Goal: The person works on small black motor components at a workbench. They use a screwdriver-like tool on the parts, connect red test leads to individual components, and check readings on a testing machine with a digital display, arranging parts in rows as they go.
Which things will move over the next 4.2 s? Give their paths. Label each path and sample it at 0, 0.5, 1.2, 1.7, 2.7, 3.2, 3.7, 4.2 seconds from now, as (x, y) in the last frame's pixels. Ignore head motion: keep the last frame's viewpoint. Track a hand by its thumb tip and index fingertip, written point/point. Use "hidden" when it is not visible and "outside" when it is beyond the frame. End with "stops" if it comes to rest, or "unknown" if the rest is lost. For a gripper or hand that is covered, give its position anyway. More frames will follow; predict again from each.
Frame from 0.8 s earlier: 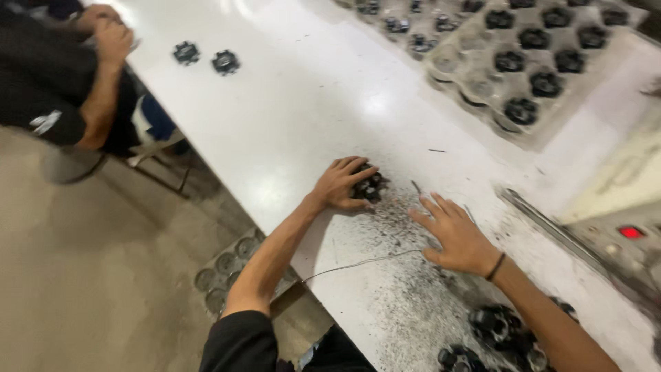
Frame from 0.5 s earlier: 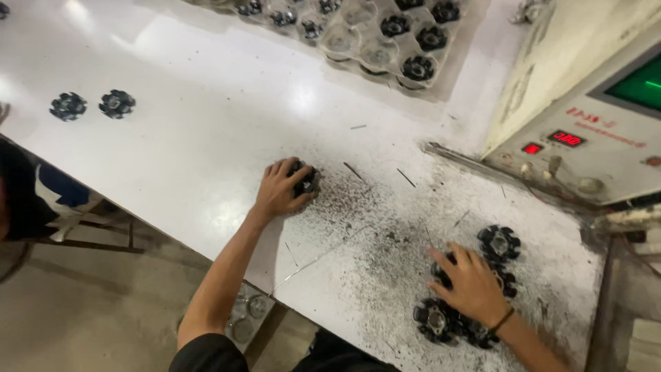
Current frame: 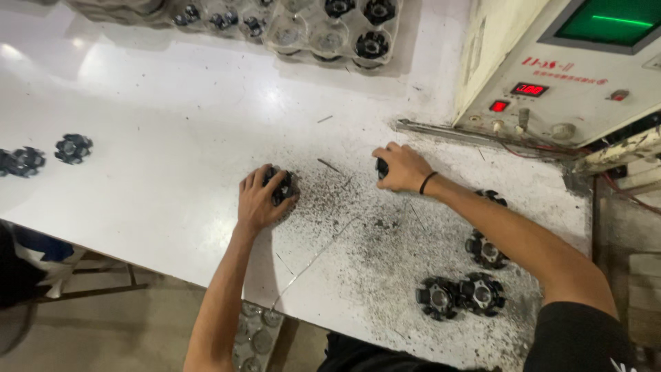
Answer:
black motor stator stack: (386, 167) (425, 72) (446, 57) stops
black motor stator stack: (489, 202) (489, 202) (484, 241) (417, 101) (441, 85) stops
black motor stator stack: (438, 298) (438, 298) (438, 298) (438, 298) (436, 296) (380, 199) (404, 73) (405, 70)
black motor component: (279, 186) (276, 189) (263, 186) (270, 187) (271, 181) (274, 180) (276, 182) (342, 168)
left hand: (294, 198)/(283, 173) (286, 200)/(279, 174) (276, 197)/(265, 172) (284, 198)/(271, 173) (284, 190)/(271, 168) (288, 191)/(280, 166) (289, 190)/(280, 165) (352, 179)/(351, 154)
right hand: (379, 184)/(374, 155) (399, 92)/(421, 54) (443, 254)/(462, 218) (393, 125)/(409, 83) (430, 307)/(426, 265) (373, 221)/(368, 183) (370, 120)/(384, 78) (398, 216)/(408, 171)

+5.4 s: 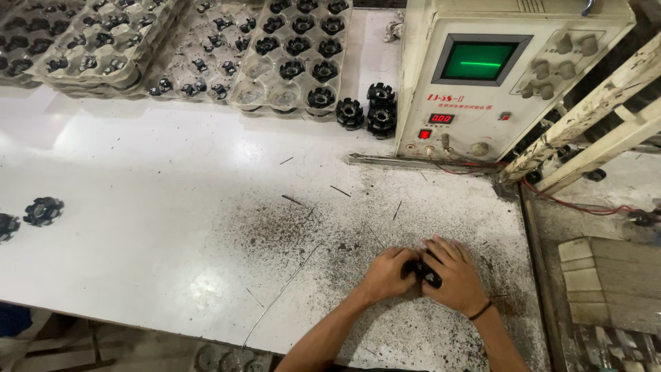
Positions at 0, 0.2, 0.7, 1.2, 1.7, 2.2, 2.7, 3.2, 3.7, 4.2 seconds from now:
black motor component: (423, 270) (445, 262) (427, 256) (417, 251) (435, 256) (449, 254) (447, 257) stops
small black cap piece: (407, 269) (400, 263) (382, 259) (370, 258) (406, 253) stops
left hand: (411, 274)/(416, 253) (403, 270)/(408, 251) (380, 270)/(389, 249) (370, 262)/(376, 241) outside outside outside outside outside (413, 257)/(411, 232)
right hand: (423, 280)/(423, 253) (432, 272)/(433, 255) (410, 265)/(415, 251) (393, 259)/(395, 246) (416, 260)/(417, 249) (441, 258)/(436, 245) (439, 260)/(435, 246) (436, 260)/(432, 247) (440, 259)/(436, 245) (431, 266)/(426, 251)

